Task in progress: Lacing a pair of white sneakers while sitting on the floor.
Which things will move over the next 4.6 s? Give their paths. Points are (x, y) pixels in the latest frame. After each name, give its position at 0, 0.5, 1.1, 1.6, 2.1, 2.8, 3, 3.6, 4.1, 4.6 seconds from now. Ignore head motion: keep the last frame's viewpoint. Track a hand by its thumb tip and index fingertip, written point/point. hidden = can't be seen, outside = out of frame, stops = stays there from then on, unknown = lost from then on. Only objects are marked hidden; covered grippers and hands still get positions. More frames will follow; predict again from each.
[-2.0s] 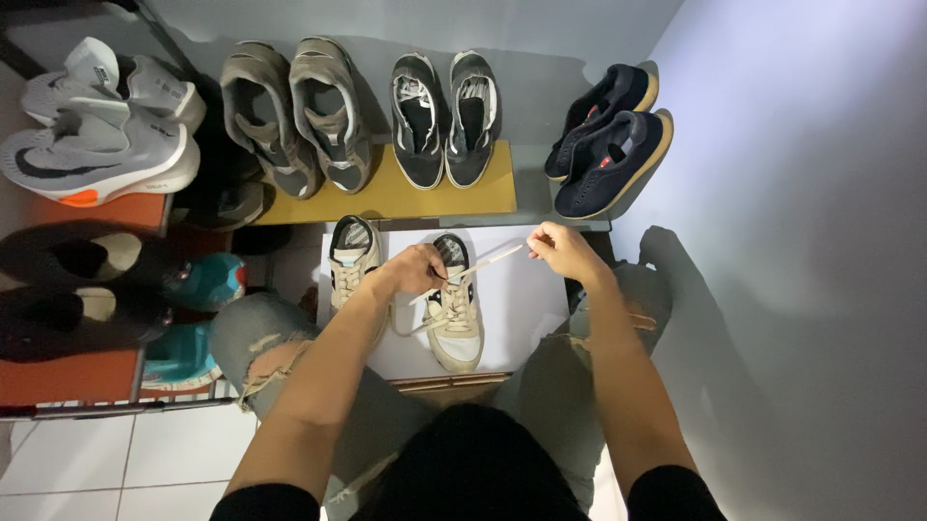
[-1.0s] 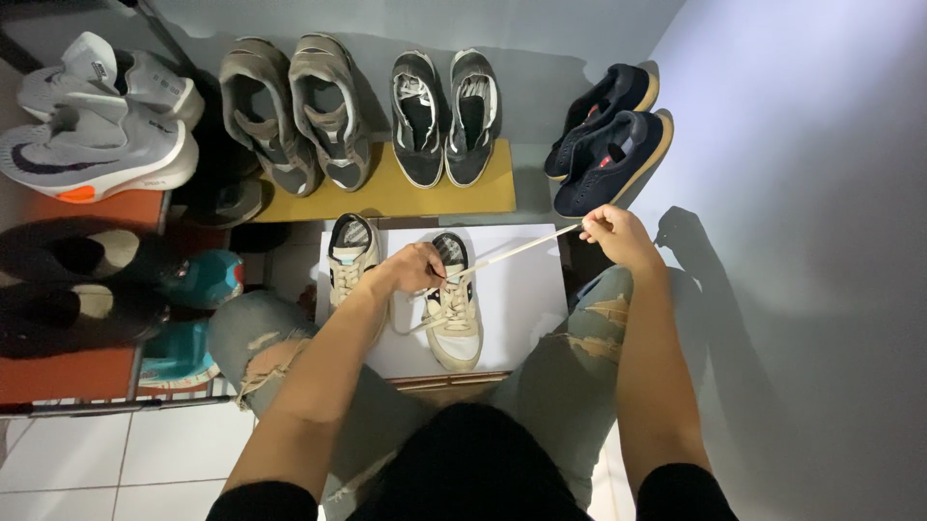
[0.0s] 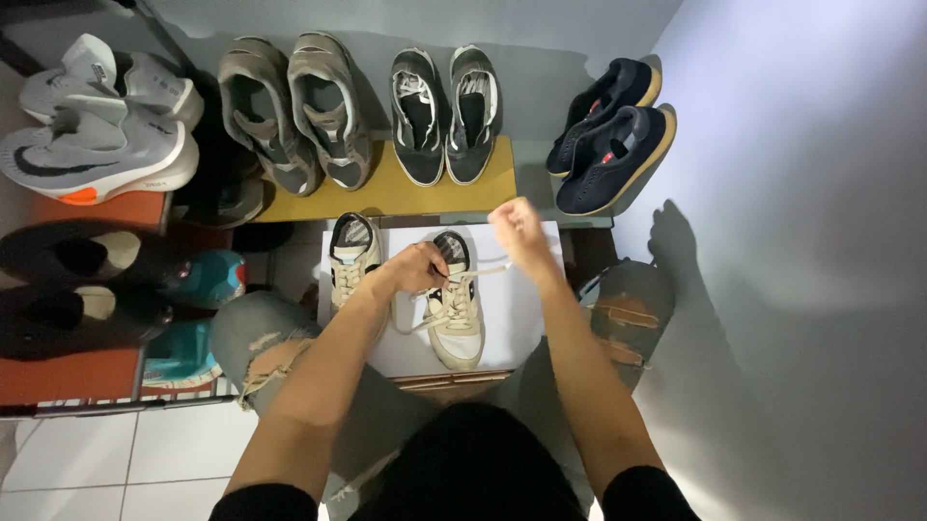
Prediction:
white shoelace: (469, 274) (453, 287) (458, 279) (467, 273) stops
left hand: (448, 285)/(452, 276) (450, 284)/(450, 277) (447, 283)/(449, 279) (447, 284)/(448, 280) (448, 283)/(450, 279) (446, 285)/(451, 275) (433, 290)/(437, 263) (426, 283)/(423, 279) (431, 286)/(434, 284) (424, 288)/(422, 285)
right hand: (498, 213)/(497, 215) (457, 283)/(464, 278) (474, 273)/(484, 271) (498, 266)/(508, 266) (525, 256)/(532, 255) (538, 255)/(545, 254) stops

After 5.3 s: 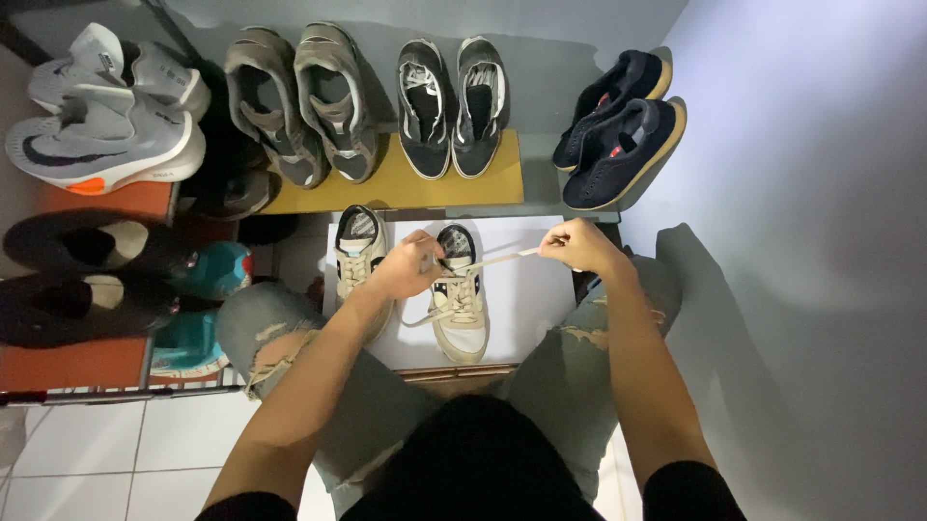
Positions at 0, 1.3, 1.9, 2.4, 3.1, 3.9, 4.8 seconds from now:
left hand: (437, 269)/(441, 258) (449, 267)/(453, 269) stops
right hand: (542, 257)/(548, 257) (474, 263)/(478, 266) (498, 259)/(493, 265) (507, 257)/(510, 258) (518, 248)/(526, 248) (524, 247)/(530, 252) (517, 240)/(519, 240)

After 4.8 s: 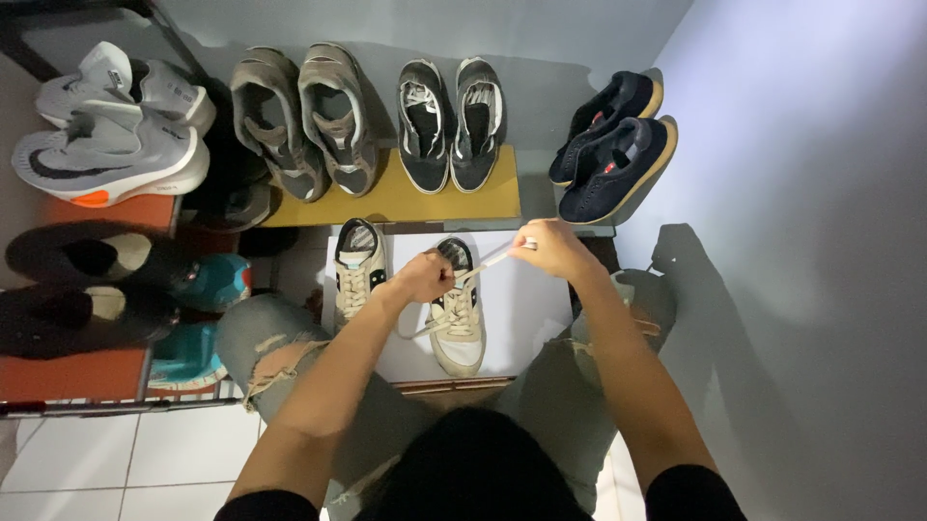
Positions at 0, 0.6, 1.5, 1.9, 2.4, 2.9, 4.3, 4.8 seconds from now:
white shoelace: (469, 275) (466, 275) (461, 293) (456, 299) (456, 304) (448, 298) (433, 312) (391, 341)
left hand: (452, 281)/(449, 282) (448, 296)/(442, 294) (440, 305)/(444, 294) (427, 302)/(431, 296) (439, 318)/(435, 323) (440, 303)/(438, 319) (427, 288)/(431, 316) (399, 297)/(395, 338)
right hand: (514, 251)/(516, 251) (506, 252)/(503, 251) (497, 279)/(496, 257) (492, 274)/(492, 255) (464, 303)/(461, 285) (459, 296)/(450, 289) (424, 330)/(441, 324) (349, 409)/(358, 398)

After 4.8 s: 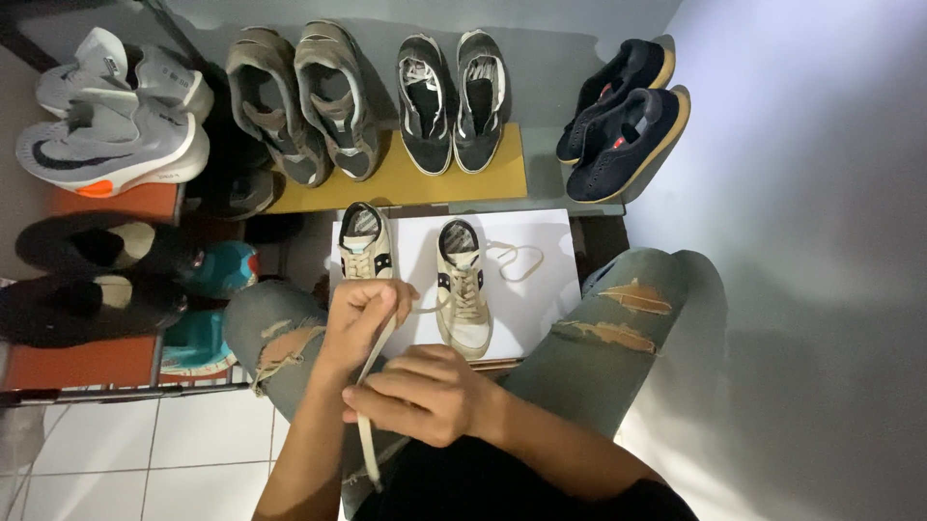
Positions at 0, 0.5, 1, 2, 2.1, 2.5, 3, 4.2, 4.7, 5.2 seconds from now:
white shoelace: (387, 333) (440, 279) (463, 278) (437, 289) (442, 290) (447, 284) (452, 282) (458, 278) stops
left hand: (394, 288)/(392, 330) (384, 296)/(371, 316) (413, 311)/(407, 325) (397, 317)/(389, 313) (432, 292)/(433, 290) (436, 295)/(435, 292) (452, 288)/(449, 287) (455, 281)/(452, 285) stops
right hand: (344, 404)/(353, 392) (519, 244)/(501, 245) (575, 210)/(564, 204) (461, 275)/(461, 270) (451, 280)/(452, 277) (467, 265)/(463, 259) (465, 274)/(462, 273) (465, 269)/(465, 279) (469, 273)/(473, 279) (467, 267)/(472, 271)

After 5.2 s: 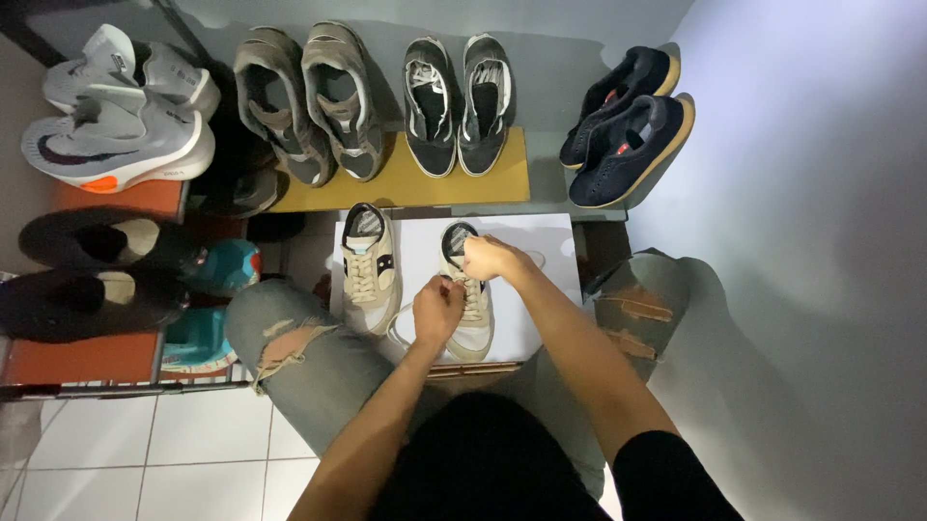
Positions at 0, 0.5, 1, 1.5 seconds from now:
white shoelace: (463, 281) (465, 281) (467, 275) (485, 264)
left hand: (460, 284)/(455, 293) (464, 283)/(457, 294) (451, 303)/(449, 304) (443, 298)/(427, 316)
right hand: (469, 268)/(474, 273) (474, 271)/(479, 275) (497, 256)/(503, 266) (548, 235)/(542, 245)

